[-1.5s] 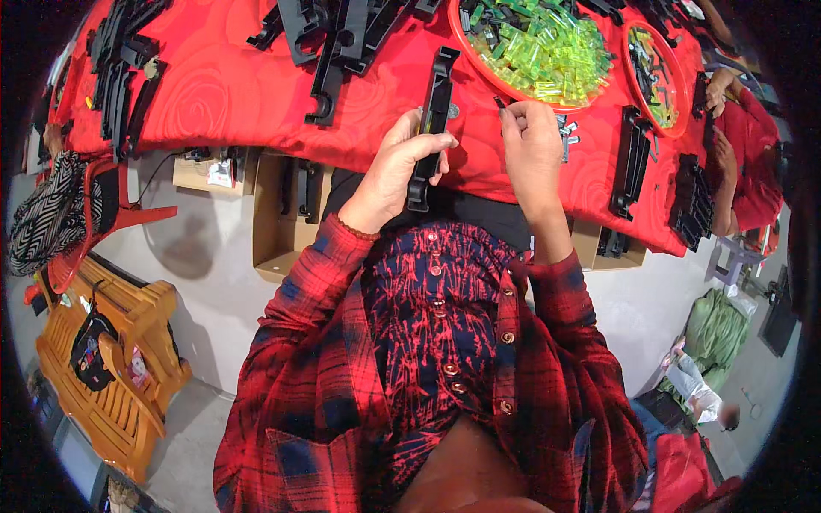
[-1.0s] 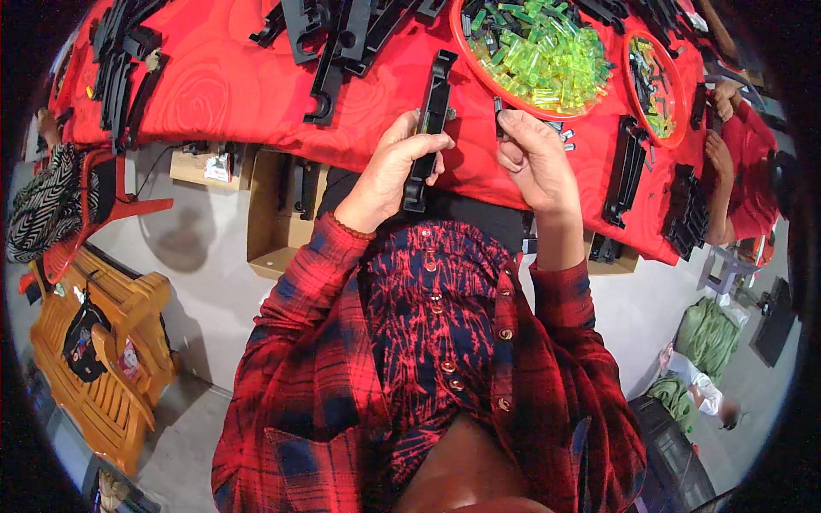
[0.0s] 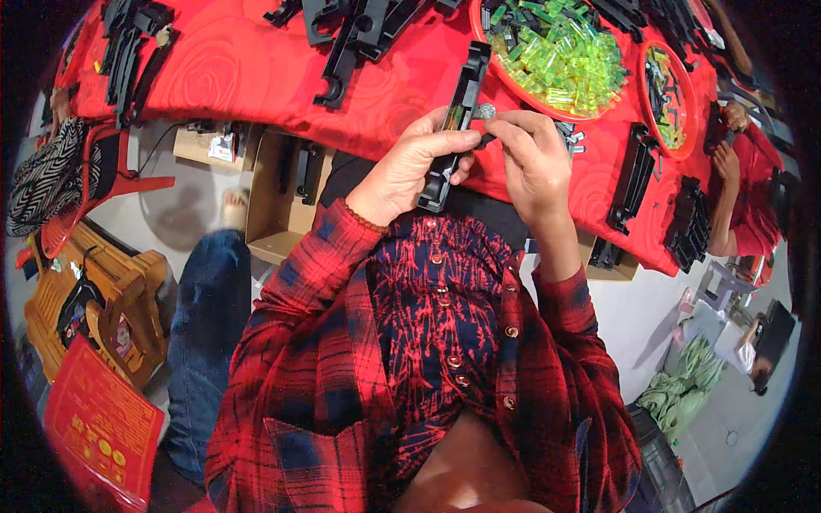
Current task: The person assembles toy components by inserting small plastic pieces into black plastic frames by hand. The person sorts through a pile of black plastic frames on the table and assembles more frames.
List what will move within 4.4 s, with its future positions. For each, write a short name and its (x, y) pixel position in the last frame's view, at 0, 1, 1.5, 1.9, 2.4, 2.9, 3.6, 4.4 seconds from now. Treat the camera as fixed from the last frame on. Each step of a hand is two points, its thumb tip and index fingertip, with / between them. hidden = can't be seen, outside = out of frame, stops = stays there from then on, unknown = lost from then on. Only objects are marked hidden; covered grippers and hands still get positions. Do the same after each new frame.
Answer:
long black plastic frame: (457, 124) (472, 135) (477, 143) (480, 150) (490, 152) (491, 153) (492, 148) (490, 143)
left hand: (472, 133)/(476, 121) (446, 113)/(481, 130) (458, 125)/(489, 130) (464, 124)/(492, 140) (478, 164)/(503, 148) (500, 153)/(505, 160) (495, 152)/(495, 154) (496, 144)/(499, 153)
right hand: (506, 136)/(494, 124) (492, 127)/(493, 125) (496, 123)/(500, 127) (501, 128)/(503, 130) (510, 130)/(513, 133) (504, 137)/(510, 139) (542, 121)/(557, 104) (514, 120)/(548, 94)

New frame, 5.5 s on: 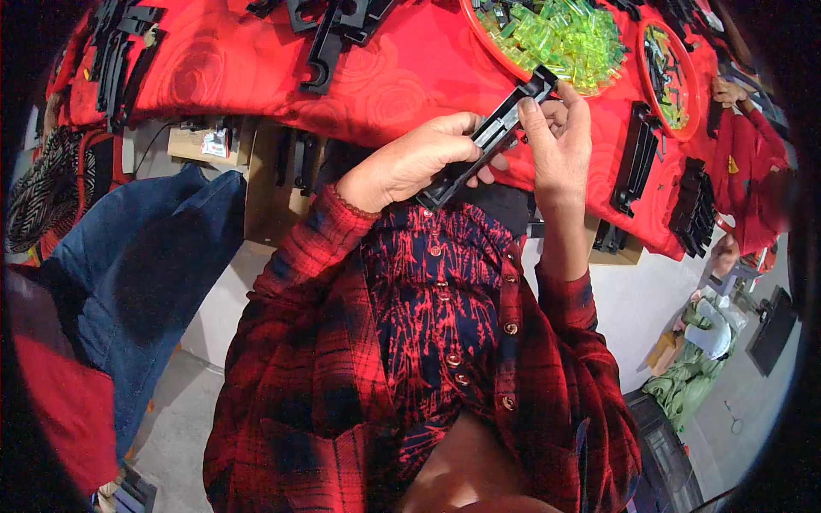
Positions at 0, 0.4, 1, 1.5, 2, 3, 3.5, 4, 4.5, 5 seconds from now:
long black plastic frame: (491, 136) (494, 139) (477, 131) (490, 76) (452, 74) (478, 113) (485, 124) stops
left hand: (482, 149)/(502, 141) (479, 153)/(506, 139) (476, 134)/(488, 131) (320, 27)/(421, 28) (442, 66)/(455, 54) (487, 116)/(470, 127) (489, 126)/(479, 140) (487, 133)/(485, 142) (486, 135)/(476, 143) (482, 135)/(477, 144)
right hand: (525, 103)/(553, 84) (530, 102)/(556, 84) (540, 108)/(554, 89) (571, 117)/(574, 103) (461, 164)/(493, 134) (533, 64)/(516, 39) (524, 94)/(524, 73) (551, 79)/(535, 65) (555, 85)/(537, 65) (538, 90)/(533, 72)

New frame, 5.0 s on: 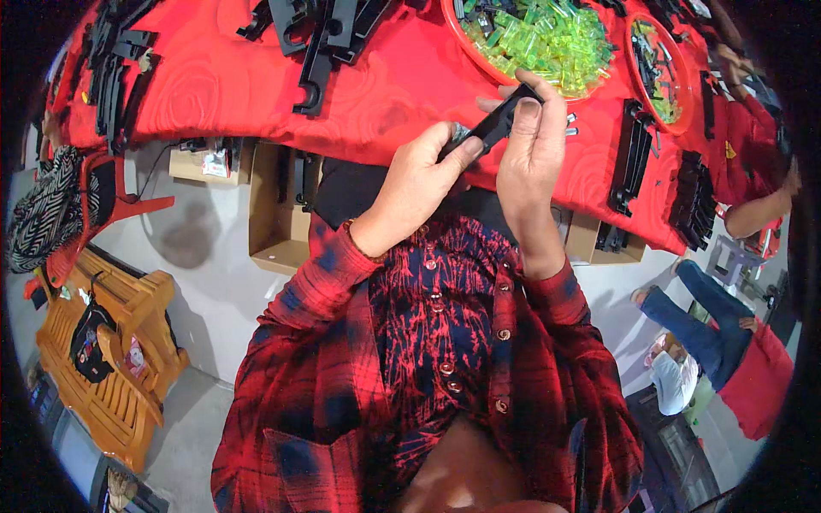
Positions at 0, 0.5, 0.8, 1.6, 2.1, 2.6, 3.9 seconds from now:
long black plastic frame: (477, 140) (475, 135) (465, 157) (467, 154) (469, 154) (467, 159) (454, 167)
left hand: (473, 146)/(468, 155) (479, 135)/(476, 161) (429, 96)/(485, 153) (460, 162)/(465, 155) (465, 157)/(448, 163) (463, 167)/(455, 175) (404, 101)/(464, 139)
right hand: (523, 98)/(518, 80) (519, 96)/(518, 79) (530, 92)/(518, 80) (527, 98)/(514, 84) (527, 111)/(521, 88) (507, 131)/(509, 103) (526, 112)/(520, 88)

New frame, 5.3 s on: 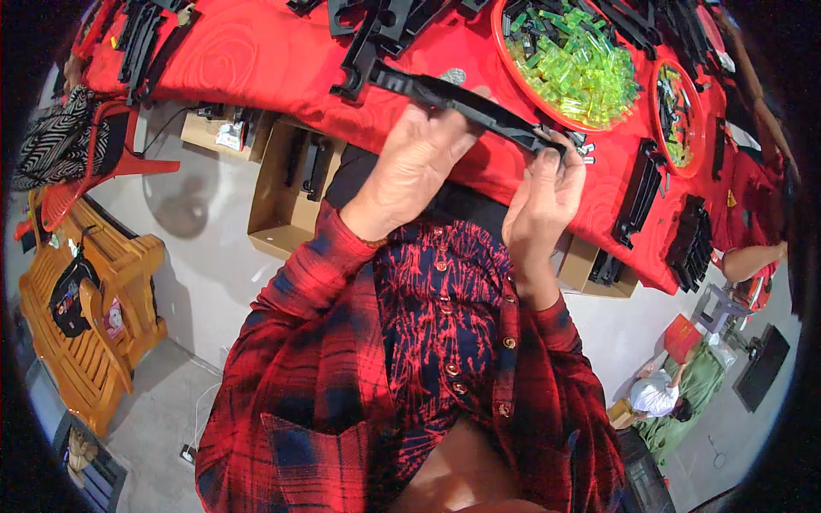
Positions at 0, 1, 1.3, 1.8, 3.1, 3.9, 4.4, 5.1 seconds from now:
long black plastic frame: (470, 108) (496, 151) (491, 152) (490, 172) (488, 182) (473, 137) (455, 127) (452, 119)
left hand: (430, 106)/(465, 82) (487, 159)/(490, 153) (494, 162)/(495, 164) (491, 178)/(502, 177) (482, 180)/(504, 183) (474, 140)/(478, 153) (457, 137)/(457, 141) (448, 123)/(428, 112)
right hand: (552, 153)/(557, 136) (542, 110)/(566, 86) (516, 119)/(543, 91) (501, 154)/(536, 128) (520, 115)/(524, 117) (524, 97)/(522, 78) (580, 88)/(588, 78) (541, 54)/(567, 59)

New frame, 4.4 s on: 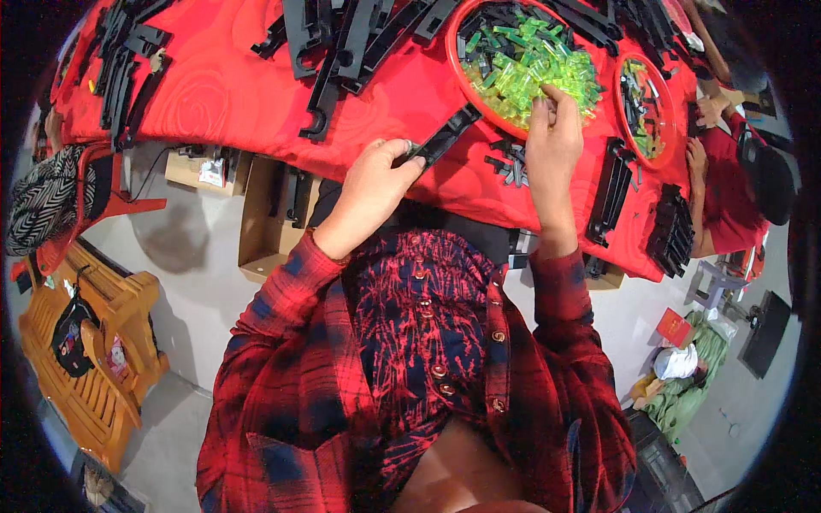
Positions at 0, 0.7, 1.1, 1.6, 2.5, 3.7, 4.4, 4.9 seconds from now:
small translucent green plastic insert: hidden hidden (517, 66) (446, 142) (443, 147) stops
left hand: (423, 164)/(424, 167) (414, 150)/(394, 142) (414, 150)/(397, 141) (426, 154)/(412, 141) stops
right hand: (539, 100)/(547, 88) (499, 69)/(526, 71) (510, 68)/(528, 67) (458, 144)/(454, 136) (455, 146)/(453, 139) stops

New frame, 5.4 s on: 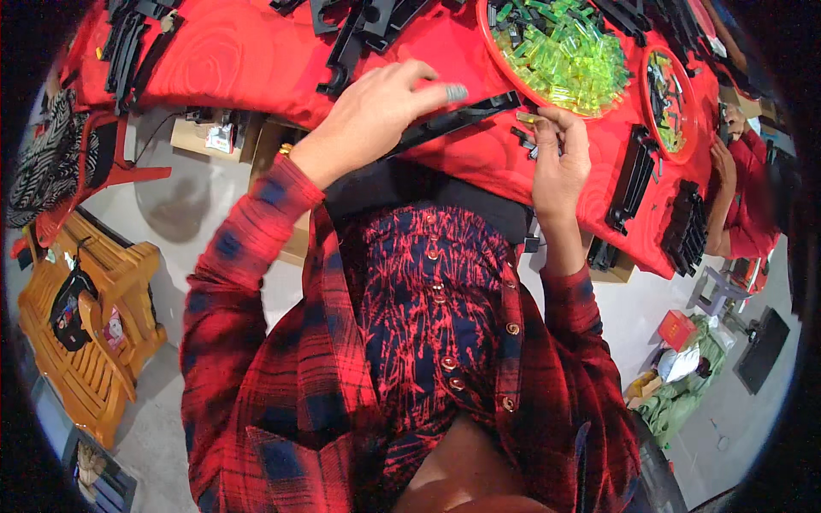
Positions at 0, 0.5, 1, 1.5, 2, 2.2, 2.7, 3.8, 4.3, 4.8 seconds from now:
small translucent green plastic insert: (527, 118) (542, 131) (528, 116) (476, 108) (464, 112) (463, 114) (462, 116) stops
left hand: (417, 105)/(450, 89) (428, 159)/(456, 156) (459, 123)/(480, 98) (425, 128)/(428, 95) (426, 127)/(425, 99) (427, 128)/(424, 100) (429, 130)/(428, 100) (429, 136)/(427, 112) stops
right hand: (538, 119)/(540, 113) (560, 134)/(555, 130) (542, 119)/(543, 110) (487, 110)/(490, 102) (475, 114)/(475, 107) (473, 116)/(475, 110) (472, 117)/(471, 110) (476, 118)/(480, 112) stops

